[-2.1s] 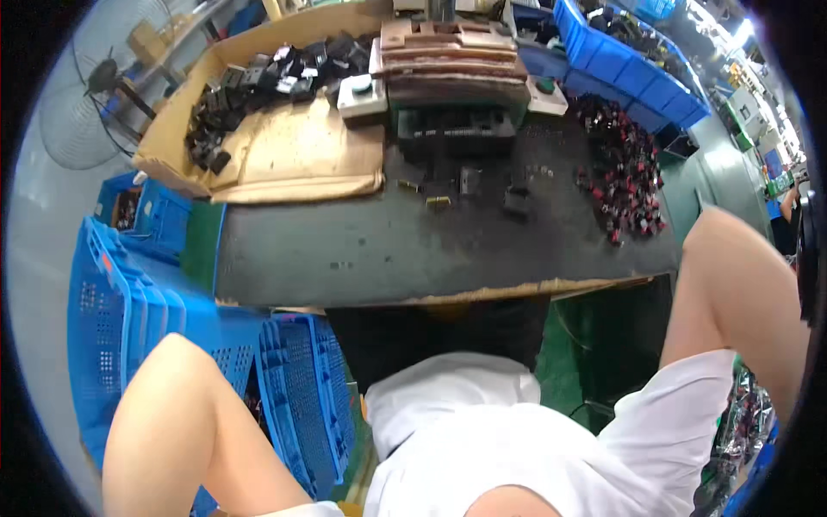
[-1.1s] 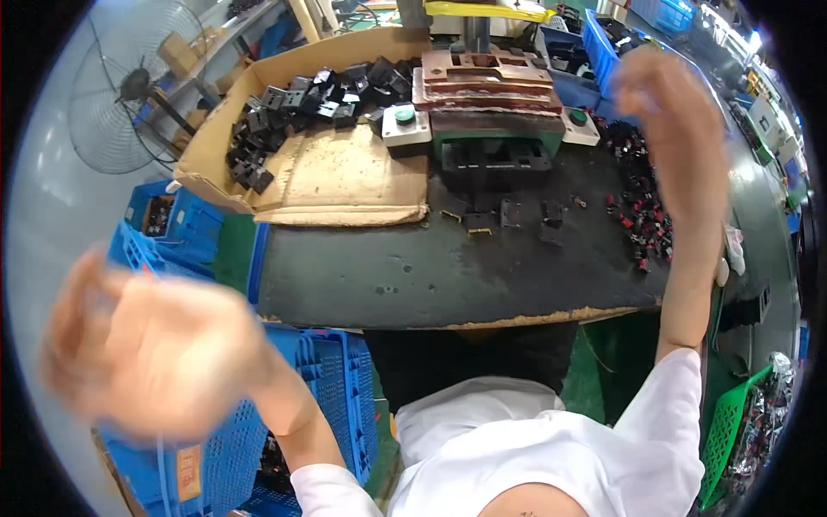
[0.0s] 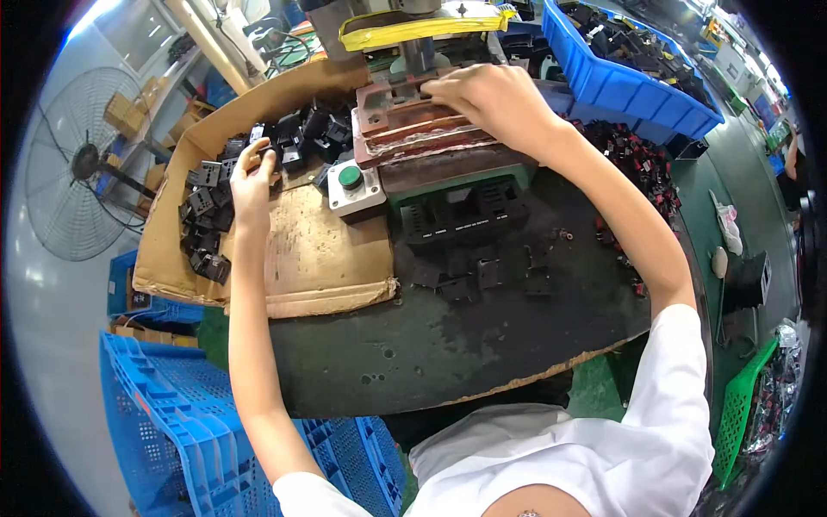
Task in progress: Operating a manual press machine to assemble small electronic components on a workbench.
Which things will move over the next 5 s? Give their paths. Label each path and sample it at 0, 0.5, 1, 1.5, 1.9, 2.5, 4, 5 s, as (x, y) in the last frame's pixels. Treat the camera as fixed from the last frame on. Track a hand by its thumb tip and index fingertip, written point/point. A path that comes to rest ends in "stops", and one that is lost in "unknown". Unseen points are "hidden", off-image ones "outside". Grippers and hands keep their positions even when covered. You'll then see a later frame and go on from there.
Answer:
black square power socket: (264, 154) (281, 129) (392, 93) (418, 78) (422, 81) (431, 87) stops
red rocker switch: hidden hidden hidden hidden hidden (596, 227) (561, 172) (544, 157)
small black connector module: (538, 253) (538, 253) hidden hidden hidden hidden (393, 85) (398, 96)
left hand: (271, 153)/(269, 140) (284, 135)/(279, 110) (404, 115)/(390, 71) (426, 93)/(417, 66) (425, 93)/(418, 69) (515, 255)/(540, 234) (380, 99)/(378, 82) (346, 208)/(344, 192)
right hand: (448, 95)/(434, 82) (528, 144)/(525, 123) (564, 267)/(545, 245) (559, 259)/(551, 236) (618, 132)/(619, 128) (606, 225)/(602, 209) (572, 158)/(555, 159) (565, 153)/(543, 144)

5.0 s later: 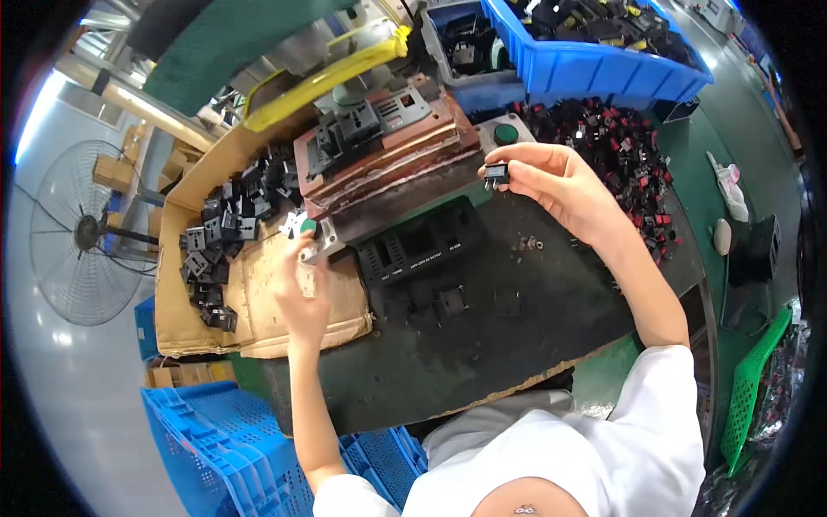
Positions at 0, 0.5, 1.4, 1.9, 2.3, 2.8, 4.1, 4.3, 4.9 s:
black plastic faceplate panel: (371, 128) (371, 128) (371, 128) (371, 128) (371, 128) (371, 128) (385, 267) (379, 267) (344, 217)
black square power socket: (358, 125) (358, 125) (358, 125) (358, 125) (358, 125) (358, 125) (379, 257) (377, 256) (328, 221)
red rocker switch: (496, 172) (434, 100) (426, 101) (426, 101) (426, 101) (426, 101) hidden hidden (392, 176)
small black connector module: (328, 140) (328, 140) (328, 140) (328, 140) (328, 140) (328, 140) (353, 277) (349, 276) (292, 252)
left hand: (314, 256)/(309, 243) (334, 265)/(318, 256) (341, 269)/(323, 256) (342, 269)/(325, 257) (330, 271)/(317, 256) (299, 273)/(286, 259) (365, 293)/(350, 299) (354, 295)/(342, 296) (308, 272)/(289, 274)
right hand: (514, 168)/(491, 159) (441, 110)/(429, 93) (515, 117)/(513, 109) (531, 152)/(535, 148) (529, 153)/(535, 151) (449, 163)/(449, 153) (388, 288)/(362, 271) (384, 296)/(364, 280) (396, 230)/(379, 200)

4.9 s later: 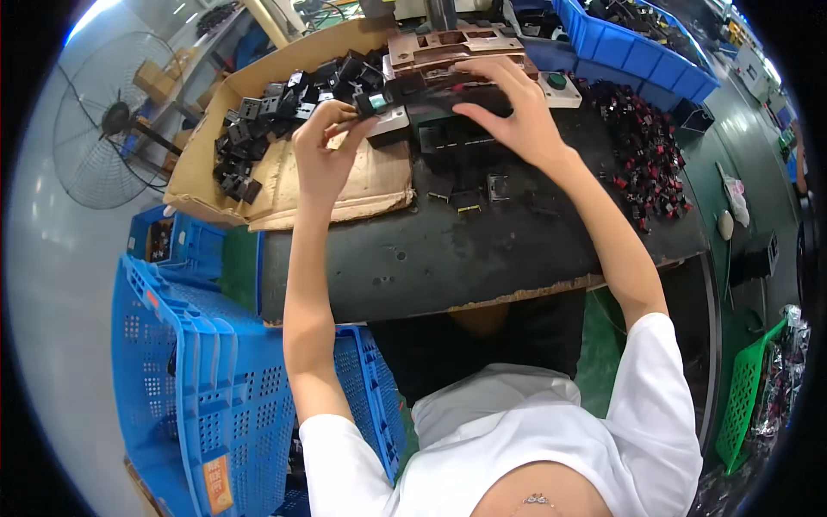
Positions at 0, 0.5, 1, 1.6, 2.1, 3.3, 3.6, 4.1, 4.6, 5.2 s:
black plastic faceplate panel: (416, 94) (401, 95) (404, 95) (411, 110) (405, 100) (394, 114) (368, 112) (72, 396) hidden hidden
black plastic faceplate panel: (459, 134) (459, 134) (459, 134) (459, 134) (459, 134) (459, 134) (459, 134) (459, 134) (465, 135) (457, 102)
black square power socket: (406, 88) (393, 89) (392, 89) (405, 106) (408, 107) (390, 107) (353, 105) (73, 388) hidden hidden
black square power socket: hidden hidden hidden hidden hidden hidden hidden hidden (343, 111) (297, 110)
red rocker switch: (459, 85) (451, 78) (451, 78) (465, 96) (468, 92) (451, 103) (417, 83) hidden hidden hidden
small black connector module: (364, 103) (349, 105) (348, 104) (363, 112) (365, 106) (347, 115) (310, 122) hidden hidden hidden
left hand: (374, 121)/(356, 117) (356, 121)/(338, 114) (356, 120)/(339, 115) (364, 124)/(354, 126) (326, 115)/(358, 125) (395, 137)/(390, 124) (367, 135)/(361, 116) (64, 272)/(55, 190) (352, 124)/(349, 99) (278, 120)/(287, 114)
right hand: (465, 104)/(463, 69) (459, 95)/(457, 75) (460, 95)/(455, 75) (466, 86)/(487, 114) (472, 87)/(484, 103) (460, 87)/(462, 111) (482, 65)/(492, 106) (456, 100)/(474, 115) (483, 147)/(484, 132) (478, 110)/(472, 102)

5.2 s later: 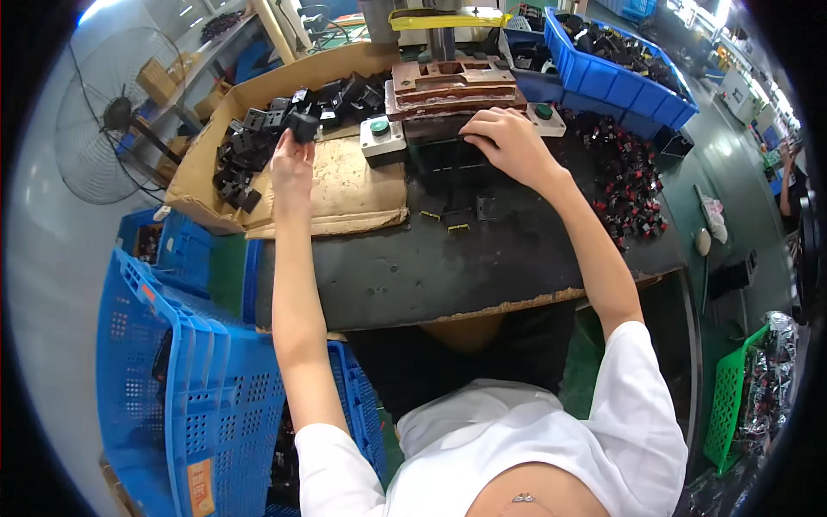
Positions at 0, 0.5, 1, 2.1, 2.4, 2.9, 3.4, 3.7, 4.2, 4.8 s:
black plastic faceplate panel: (455, 131) (435, 75) (434, 71) (457, 70) stops
black square power socket: (302, 127) (282, 146) (284, 143) (349, 76) (413, 54) (440, 56) (435, 64) (437, 65) (452, 67) (452, 67)
red rocker switch: hidden hidden hidden hidden (577, 136) (572, 121) (575, 108) stops
small black connector module: (526, 225) (526, 225) (526, 225) (526, 225) (526, 225) (526, 225) (526, 225) (526, 225) (526, 225) (524, 178)
left hand: (284, 134)/(293, 129) (264, 132)/(281, 129) (262, 131)/(284, 129) (359, 88)/(342, 66) (421, 63)/(407, 40) (442, 65)/(438, 51) (432, 69)/(430, 51) (433, 69)/(435, 56) (524, 197)/(520, 172) (524, 196)/(528, 171)
right hand: (473, 139)/(468, 131) (453, 78)/(456, 69) (443, 79)/(458, 70) (600, 142)/(598, 131) (581, 146)/(578, 130) (573, 124)/(571, 116) (588, 106)/(573, 103) (589, 107)/(575, 105) stops

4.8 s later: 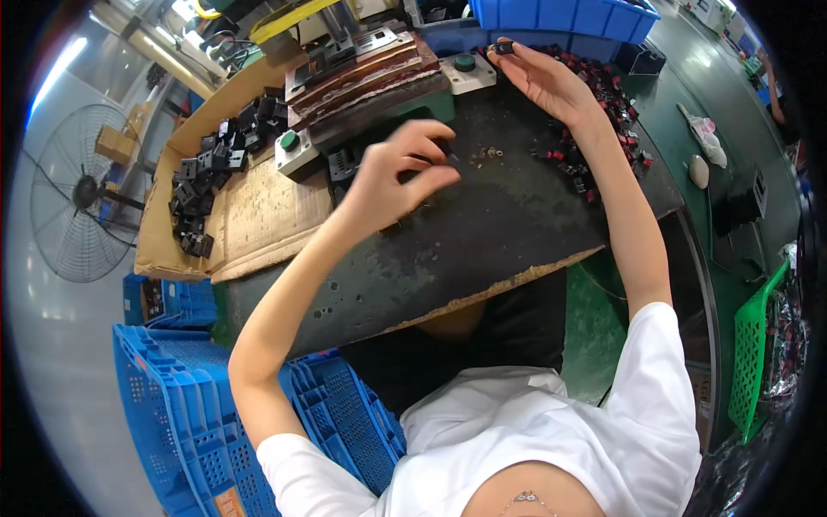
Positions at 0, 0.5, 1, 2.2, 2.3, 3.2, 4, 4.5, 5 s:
red rocker switch: (504, 47) (460, 69) (397, 34) (382, 33) (385, 32) (387, 31) (381, 35) stops
small black connector module: (443, 153) (309, 102) (290, 73) (312, 62) (315, 61) (324, 57) (317, 65) stops
left hand: (450, 172)/(448, 142) (293, 100)/(307, 84) (297, 79)/(286, 67) (304, 63)/(302, 58) (308, 61)/(304, 54) (312, 73)/(308, 63) outside unknown
right hand: (519, 47)/(498, 46) (477, 71)/(460, 51) (407, 36)/(399, 21) (390, 28)/(390, 21) (392, 28)/(391, 21) (392, 30)/(392, 24) (443, 63)/(442, 63) (454, 70)/(456, 66) (451, 76)/(452, 71)

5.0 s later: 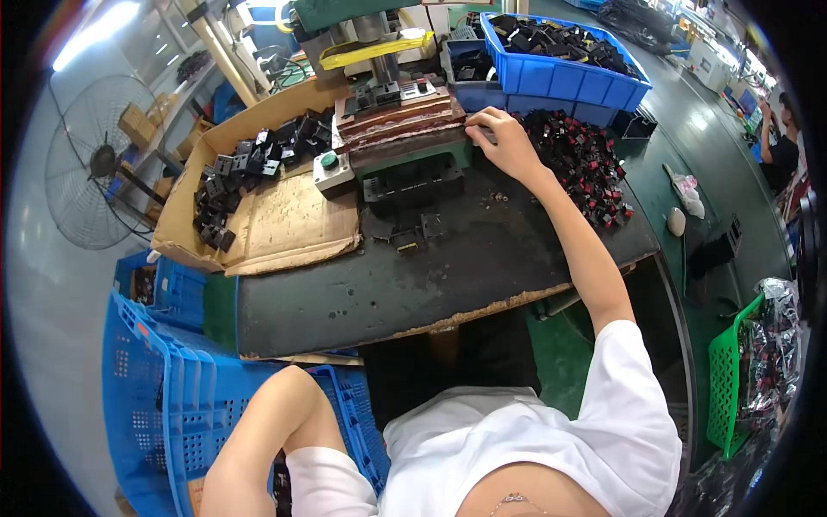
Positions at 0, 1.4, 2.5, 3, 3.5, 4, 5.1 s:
black plastic faceplate panel: (392, 97) (392, 97) (392, 97) (392, 97) (392, 97) (381, 98) (364, 100)
black square power socket: (386, 93) (386, 93) (386, 93) (386, 93) (386, 93) (378, 95) (354, 101)
small black connector module: (363, 100) (363, 100) (363, 100) (363, 100) (363, 100) (353, 103) (334, 106)
right hand: (469, 130)/(471, 125) (468, 135)/(468, 128) (479, 150)/(491, 118) (477, 151)/(491, 118) (474, 139)/(481, 127) (374, 108)/(374, 86) (377, 116)/(357, 91)

